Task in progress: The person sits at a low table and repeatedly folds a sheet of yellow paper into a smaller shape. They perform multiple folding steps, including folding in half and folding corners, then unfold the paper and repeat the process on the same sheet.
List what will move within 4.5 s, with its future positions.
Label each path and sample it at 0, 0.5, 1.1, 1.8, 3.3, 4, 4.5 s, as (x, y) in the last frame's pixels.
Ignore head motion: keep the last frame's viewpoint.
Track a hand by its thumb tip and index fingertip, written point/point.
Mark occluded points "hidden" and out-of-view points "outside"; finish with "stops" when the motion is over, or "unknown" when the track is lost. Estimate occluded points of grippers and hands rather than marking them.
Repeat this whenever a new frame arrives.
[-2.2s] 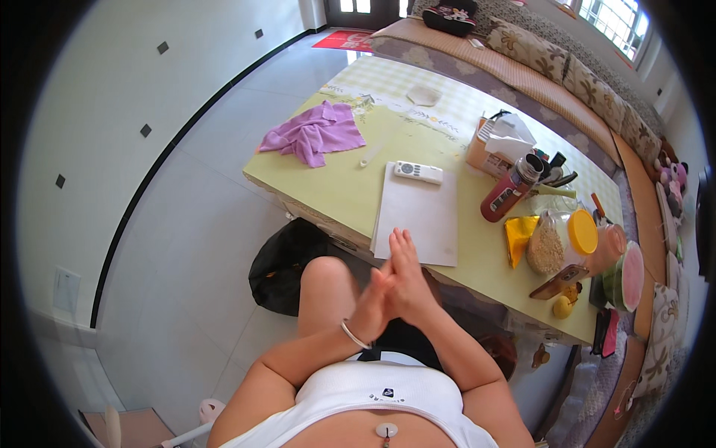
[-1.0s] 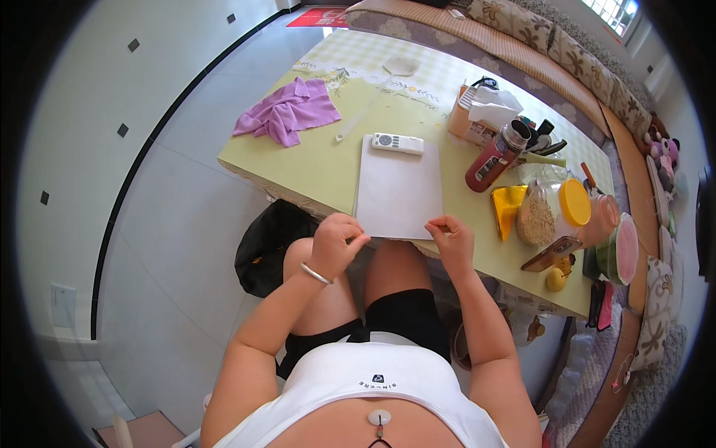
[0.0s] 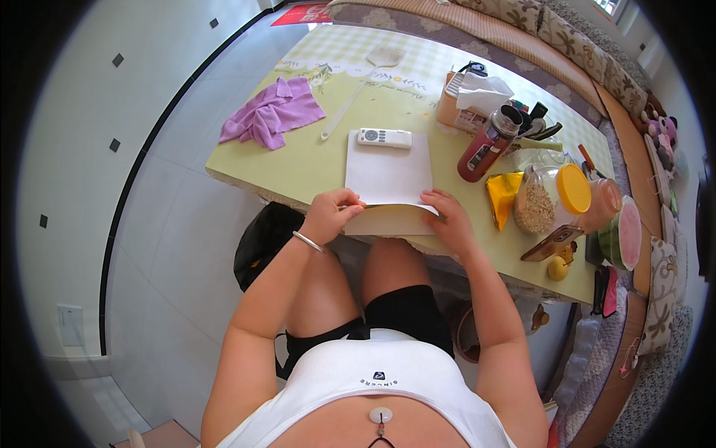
gold foil paper sheet with white back: (388, 176) (388, 176) (387, 174) (387, 174) (387, 186) (389, 198) (389, 200)
left hand: (359, 217)/(359, 208) (347, 185)/(340, 189) (350, 179)/(342, 178) (381, 225)/(377, 180) (350, 183)/(349, 181) (350, 203)/(341, 202) (349, 205)/(341, 205)
right hand: (426, 217)/(423, 200) (427, 186)/(432, 192) (424, 183)/(433, 192) (383, 219)/(390, 184) (428, 180)/(428, 182) (428, 199)/(432, 205) (427, 206)/(435, 211)

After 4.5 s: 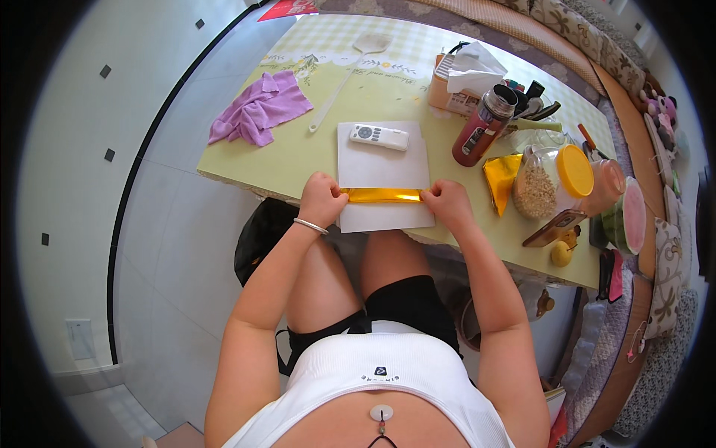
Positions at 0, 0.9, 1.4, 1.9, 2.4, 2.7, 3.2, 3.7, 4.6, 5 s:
gold foil paper sheet with white back: (383, 190) (382, 192) (390, 190) (401, 188) (389, 148) (369, 206) (373, 194) (378, 202) (374, 210) (380, 202)
left hand: (343, 197)/(335, 198) (334, 208)/(359, 191) (374, 206)/(371, 199) (388, 202)/(382, 197) (355, 153)/(361, 148) (339, 190)/(353, 190) (386, 250)/(385, 215) (348, 235)/(365, 218) (359, 243)/(354, 213) (355, 218)/(352, 211)
right hand: (423, 194)/(432, 199) (401, 223)/(409, 188) (418, 201)/(418, 194) (417, 196)/(418, 194) (424, 181)/(455, 140) (422, 211)/(414, 184) (401, 236)/(397, 219) (408, 236)/(411, 232) (409, 226)/(415, 222) (411, 201)/(417, 201)

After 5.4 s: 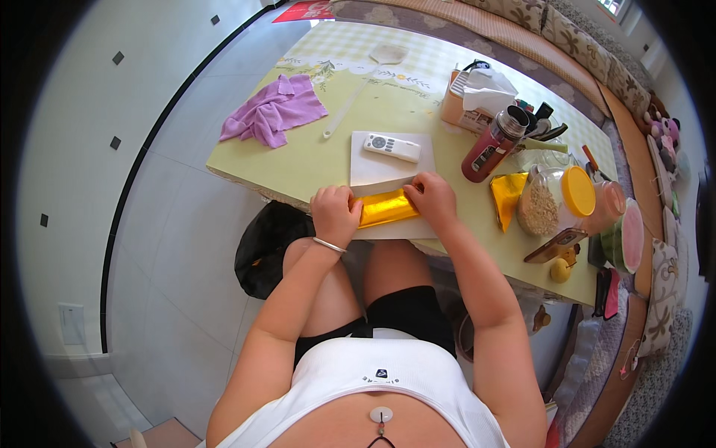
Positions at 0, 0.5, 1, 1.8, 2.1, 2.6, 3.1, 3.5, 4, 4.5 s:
gold foil paper sheet with white back: (384, 206) (389, 203) (394, 202) (390, 202) (387, 203) (389, 200) (391, 196) (385, 187) stops
left hand: (359, 202)/(350, 197) (400, 249)/(390, 204) (395, 248)/(392, 202) (379, 251)/(376, 202) (362, 239)/(354, 205) (356, 212)/(356, 196) (360, 192)/(368, 185) (394, 219)/(393, 214) (396, 209)/(388, 212) (397, 209)/(387, 212)
right hand: (405, 189)/(416, 189) (416, 186)/(423, 187) (419, 187)/(423, 189) (407, 238)/(423, 196) (416, 230)/(428, 196) (422, 220)/(426, 197) (418, 221)/(418, 210) (419, 220)/(423, 216) (423, 211)/(432, 205) (392, 244)/(405, 203)

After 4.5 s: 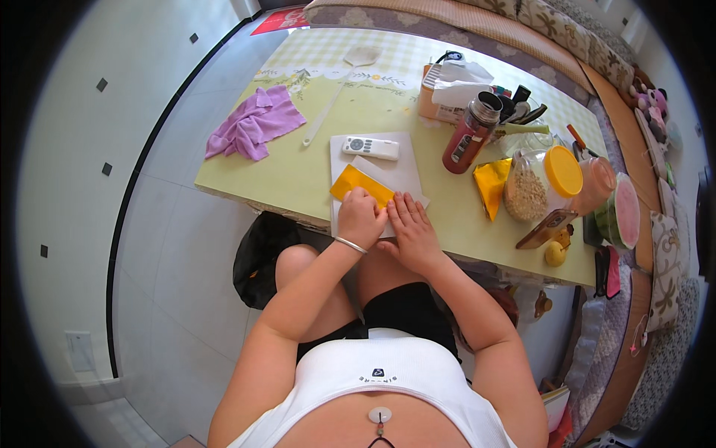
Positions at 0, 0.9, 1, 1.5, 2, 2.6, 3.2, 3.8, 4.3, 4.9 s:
gold foil paper sheet with white back: (370, 186) (372, 206) (370, 208) (377, 209) (374, 210) (377, 210) (383, 215) (391, 210) (390, 214) (389, 223)
left hand: (382, 209)/(373, 213) (345, 222)/(352, 214) (346, 224)/(350, 217) (349, 218)/(348, 199) (356, 213)/(352, 193) (362, 225)/(359, 216) (369, 210)/(370, 199) (370, 209)/(376, 192) (364, 210)/(371, 190) (378, 218)/(383, 204)
right hand: (381, 244)/(390, 202) (408, 236)/(395, 227) (405, 232)/(396, 223) (377, 226)/(384, 225) (380, 223)/(379, 208) (385, 225)/(379, 201) (394, 198)/(384, 192) (411, 184)/(408, 179) (416, 195)/(407, 185) (401, 222)/(393, 201)

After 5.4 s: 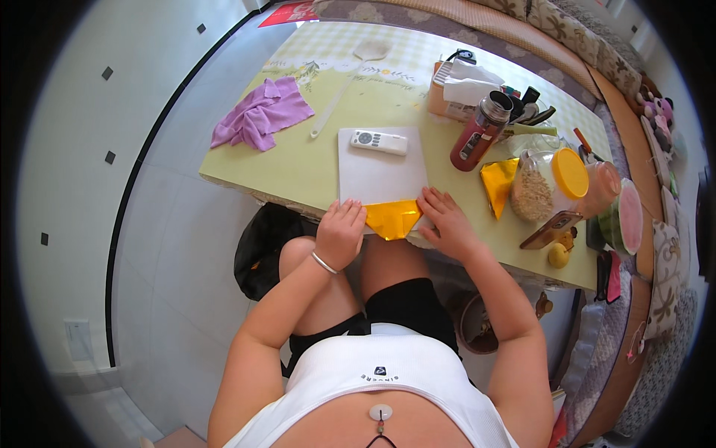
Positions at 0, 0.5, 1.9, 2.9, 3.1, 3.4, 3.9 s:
gold foil paper sheet with white back: (392, 218) (392, 234) (380, 223) (499, 180) stops
left hand: (358, 225)/(363, 208) (356, 229)/(357, 220) (342, 234)/(343, 231) (496, 197)/(496, 204) (490, 207)/(483, 212) (393, 239)/(392, 223) (366, 231)/(367, 219)
right hand: (423, 226)/(421, 197) (427, 238)/(427, 221) (419, 223)/(416, 222) (506, 230)/(497, 233) (502, 227)/(496, 229) (492, 223)/(492, 225) (422, 220)/(421, 214)

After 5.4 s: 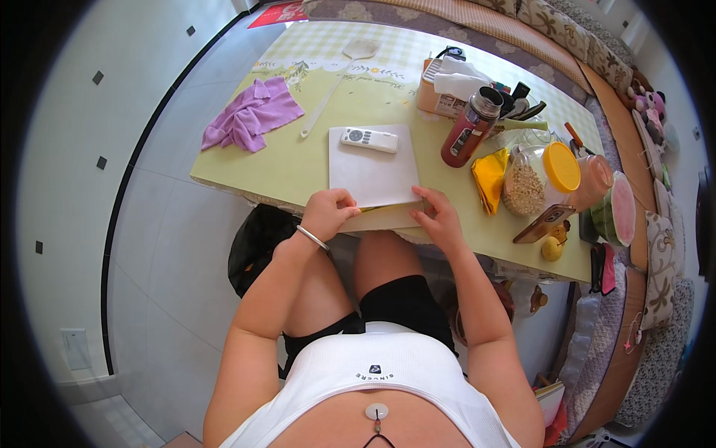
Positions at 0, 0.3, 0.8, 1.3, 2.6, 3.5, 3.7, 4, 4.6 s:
left hand: (355, 215)/(350, 210) (346, 213)/(348, 203) (336, 210)/(340, 205) (337, 209)/(342, 203) (341, 178)/(332, 182) (357, 186)/(352, 181) (359, 188)/(353, 180) (350, 195)/(348, 177) (335, 193)/(316, 157)
right hand: (415, 211)/(415, 190) (418, 204)/(412, 191) (416, 192)/(389, 166) (385, 153)/(370, 135) (414, 176)/(423, 183) (416, 173)/(423, 170) (382, 188)/(383, 166) (383, 225)/(392, 185) (403, 181)/(400, 176)

